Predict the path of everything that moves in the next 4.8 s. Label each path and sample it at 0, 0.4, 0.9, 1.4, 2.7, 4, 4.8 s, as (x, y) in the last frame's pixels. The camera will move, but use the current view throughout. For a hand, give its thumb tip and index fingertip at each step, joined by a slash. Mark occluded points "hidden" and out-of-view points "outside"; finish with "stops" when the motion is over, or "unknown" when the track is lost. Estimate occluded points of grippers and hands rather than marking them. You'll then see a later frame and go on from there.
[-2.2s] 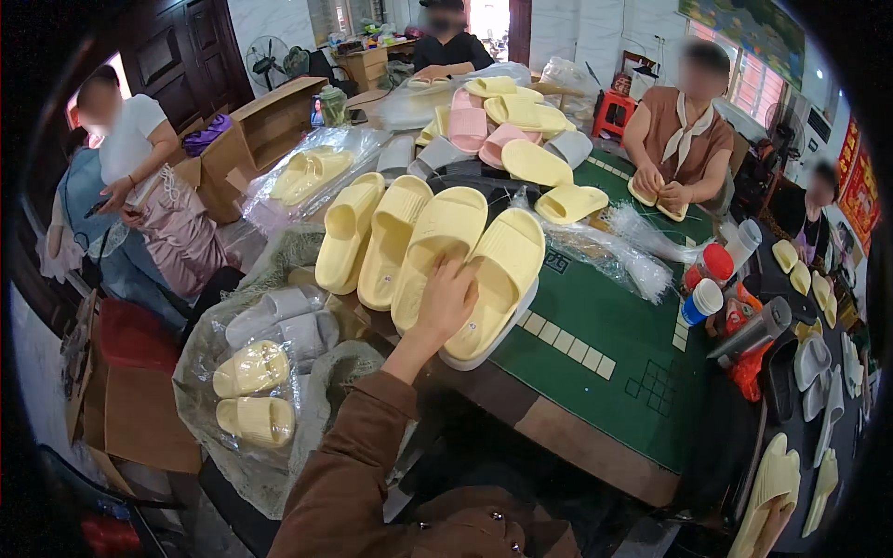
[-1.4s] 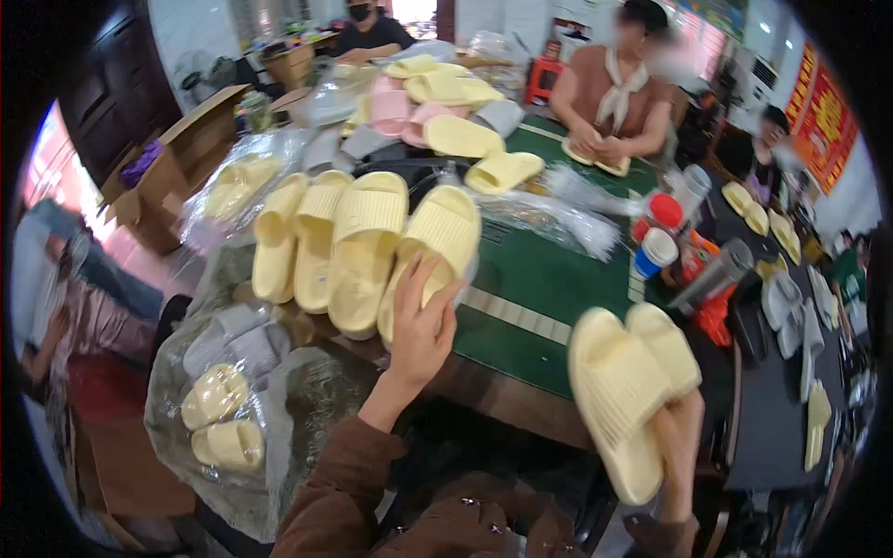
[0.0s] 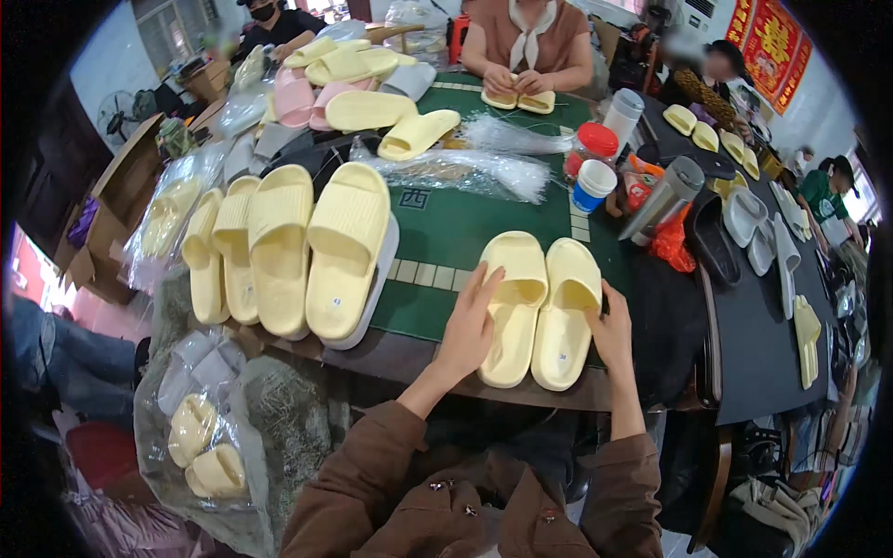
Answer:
clear bag of plastic ties: (458, 173) (458, 173) (458, 173) (458, 173) (460, 171) (515, 211) (509, 210)
right hand: (589, 309)/(603, 280) (625, 306)/(625, 291) (662, 131)/(652, 115) (577, 195)/(581, 189) (530, 193)/(526, 195) (611, 244)/(609, 243) (590, 251)/(591, 246)

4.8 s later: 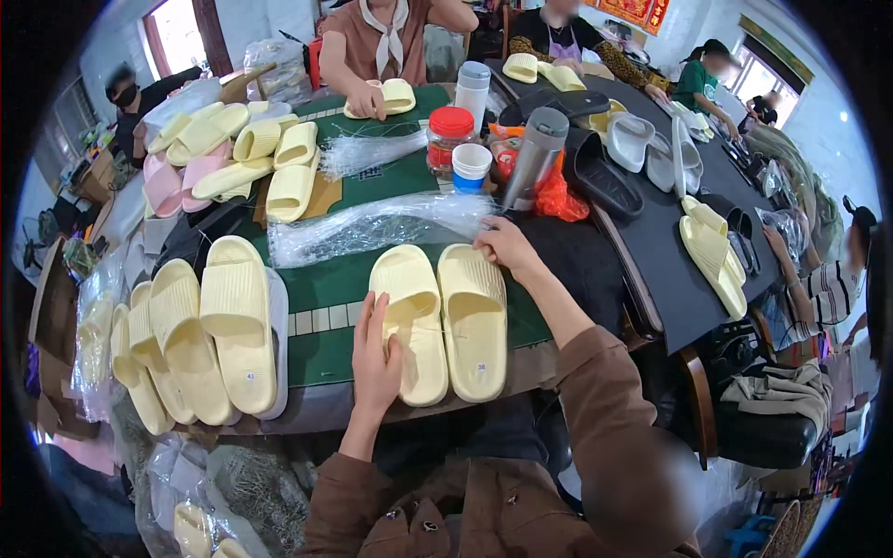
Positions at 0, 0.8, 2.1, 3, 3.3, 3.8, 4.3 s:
thin clear plastic tie: (476, 244) (492, 253) (477, 414) (455, 351) (443, 351) (444, 344) hidden
left hand: (392, 337)/(383, 295) (379, 337)/(378, 315) (458, 416)/(461, 403) (435, 368)/(450, 363) (443, 376)/(459, 368) (425, 377)/(436, 355) (427, 339)/(409, 310)
right hand: (479, 233)/(480, 228) (511, 244)/(498, 230) (517, 386)/(487, 379) (475, 339)/(463, 335) (440, 338)/(437, 339) (456, 334)/(455, 335) (453, 318)/(457, 300)

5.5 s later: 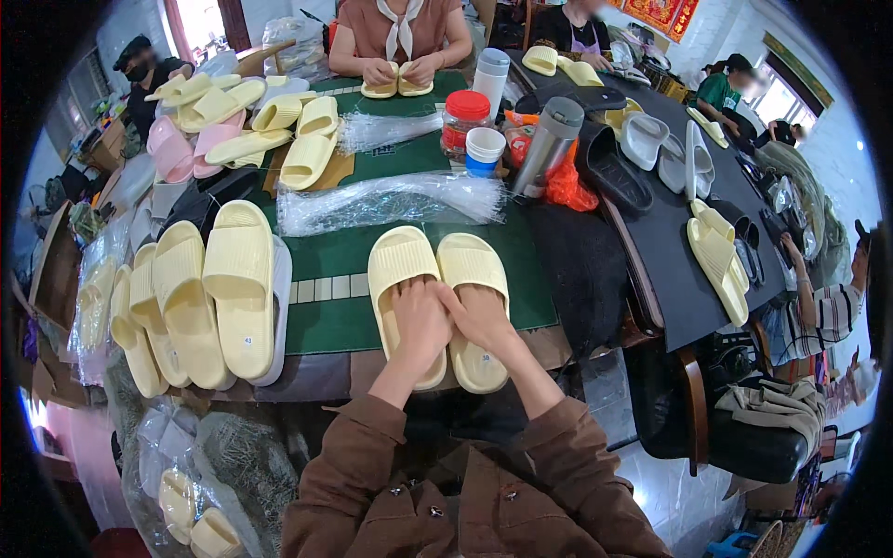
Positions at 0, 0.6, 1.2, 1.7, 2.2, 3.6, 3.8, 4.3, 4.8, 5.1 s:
pale yellow slipper: (406, 293) (409, 290) (407, 291) (407, 298) (418, 324) stops
pale yellow slipper: (476, 297) (476, 323) stops
thin clear plastic tie: hidden (442, 227) (418, 227) (427, 233) (427, 225) (435, 223) (434, 222) (432, 225) (456, 223) (491, 221)
left hand: (448, 304)/(430, 276) (454, 293)/(434, 285) (453, 295)/(432, 280) (454, 317)/(433, 297) (420, 233)/(420, 227) (416, 237)/(421, 225) (418, 235)/(423, 220) (426, 236)/(430, 230) stops
right hand: (438, 289)/(453, 290) (446, 226)/(450, 223) (420, 226)/(421, 225) (429, 230)/(426, 227) (436, 223)/(433, 221) (461, 215)/(453, 208) (465, 210)/(456, 202) (451, 216)/(444, 205) (525, 204)/(516, 197) (599, 204)/(592, 191)

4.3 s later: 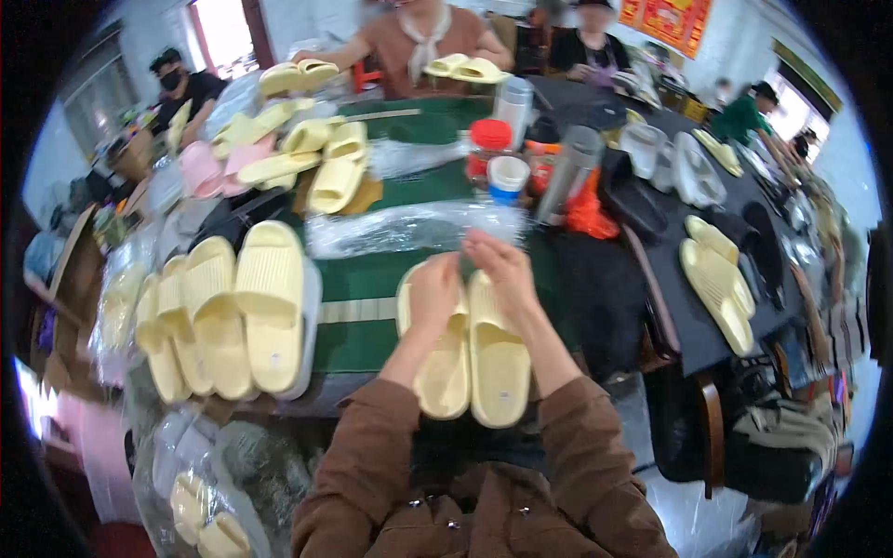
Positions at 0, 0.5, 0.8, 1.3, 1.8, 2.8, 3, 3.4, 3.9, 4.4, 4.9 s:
thin clear plastic tie: (463, 251) (487, 251) (520, 249) (466, 249) (468, 256) hidden hidden hidden hidden hidden hidden
pair of black slippers: (633, 194) (633, 194) (633, 194) (633, 194) (633, 194) (633, 194) (633, 194) (633, 194) (629, 192) (634, 171) (725, 97)
right hand: (482, 244)/(475, 232) (552, 233)/(544, 227) (623, 234)/(616, 221) (690, 247)/(684, 238) (703, 276)/(696, 265) (710, 264)/(709, 274) (729, 262)/(731, 266) (725, 270)/(735, 247) (635, 230)/(662, 198) (645, 202)/(664, 189) (732, 154)/(740, 151)

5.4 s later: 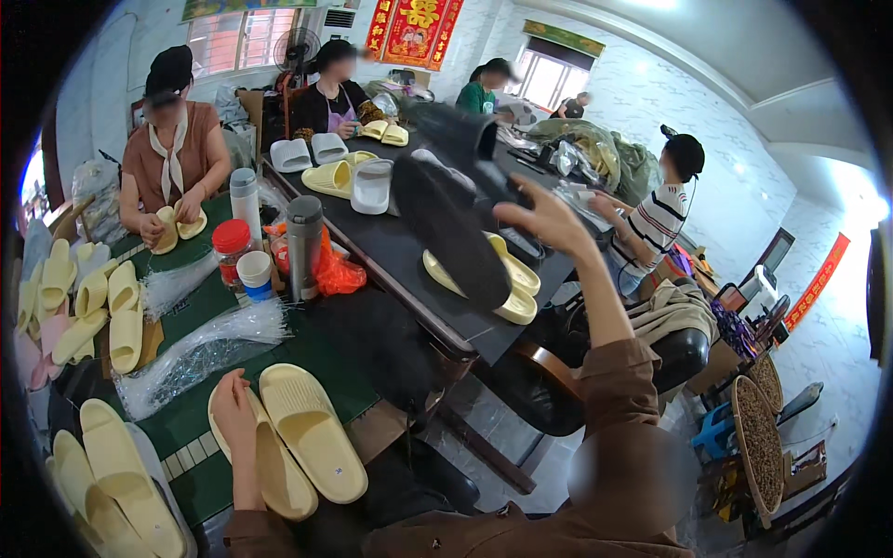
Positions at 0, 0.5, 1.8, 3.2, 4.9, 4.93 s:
thin clear plastic tie: hidden hidden hidden (236, 365) (276, 450) (276, 450)
pair of black slippers: (456, 195) (425, 247) (411, 220) (391, 235) stops
left hand: (232, 382)/(236, 375) (233, 381)/(238, 375) (234, 382)/(238, 375) (230, 383)/(226, 365) (274, 469)/(270, 456) (278, 470)/(276, 458)
right hand: (489, 212)/(510, 181) (445, 245)/(477, 243) (421, 255)/(429, 232) (269, 356)/(262, 342) (281, 441)/(268, 442) (281, 442)/(267, 443)

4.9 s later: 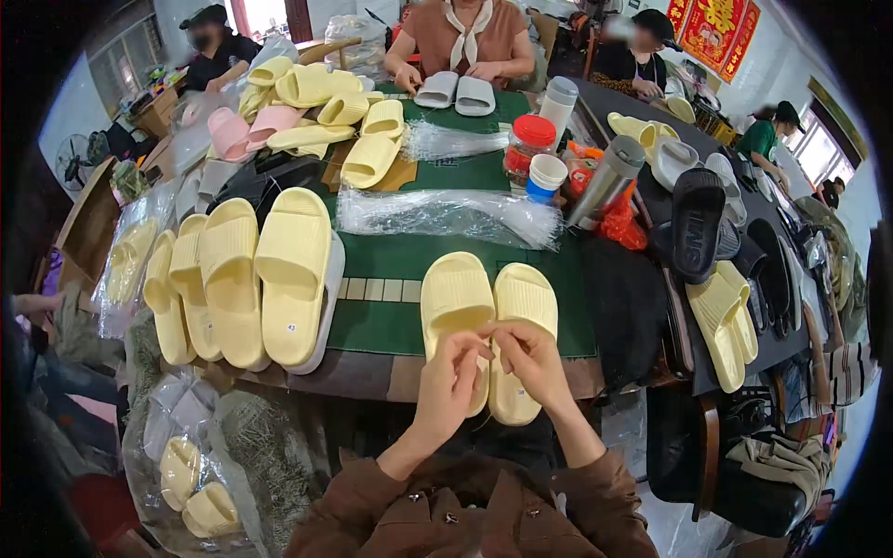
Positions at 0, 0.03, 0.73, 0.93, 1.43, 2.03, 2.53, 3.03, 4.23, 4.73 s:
thin clear plastic tie: (488, 339) (489, 338) hidden hidden hidden hidden hidden (560, 294) (492, 250) (487, 237)
left hand: (475, 353)/(480, 340) (477, 356)/(483, 345) (482, 366)/(457, 324) (496, 365)/(464, 315) (501, 343)/(479, 327) (502, 335)/(480, 321) (509, 330)/(479, 319) (516, 338)/(479, 325) (510, 334)/(487, 313) (487, 246)/(486, 237)
right hand: (498, 333)/(483, 326) (498, 335)/(483, 327) (521, 354)/(526, 331) (511, 345)/(516, 327) (502, 323)/(504, 327) (508, 359)/(507, 331) (530, 385)/(523, 369) (567, 294)/(567, 290) (498, 242)/(494, 247) (494, 237)/(490, 239)

